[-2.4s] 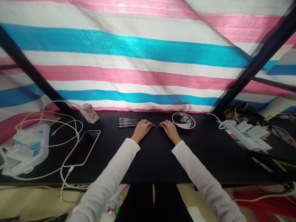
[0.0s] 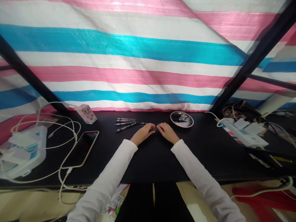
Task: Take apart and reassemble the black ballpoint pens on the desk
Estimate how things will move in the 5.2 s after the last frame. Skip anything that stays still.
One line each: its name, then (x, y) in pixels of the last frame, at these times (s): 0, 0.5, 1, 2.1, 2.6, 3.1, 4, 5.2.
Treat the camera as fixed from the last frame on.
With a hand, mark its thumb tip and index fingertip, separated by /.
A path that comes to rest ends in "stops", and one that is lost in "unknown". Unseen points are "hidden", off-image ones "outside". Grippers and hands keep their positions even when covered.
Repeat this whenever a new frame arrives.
left hand: (154, 132)/(155, 128) (153, 130)/(153, 128) (151, 130)/(152, 130) (152, 130)/(152, 130) (152, 130)/(152, 131) (151, 129)/(151, 131) (148, 129)/(151, 129) (153, 129)/(153, 129)
right hand: (158, 126)/(157, 129) (158, 127)/(159, 132) (157, 128)/(157, 129) (157, 128)/(157, 130) (156, 131)/(157, 129) (158, 129)/(158, 128) (163, 126)/(162, 124) (159, 129)/(157, 128)

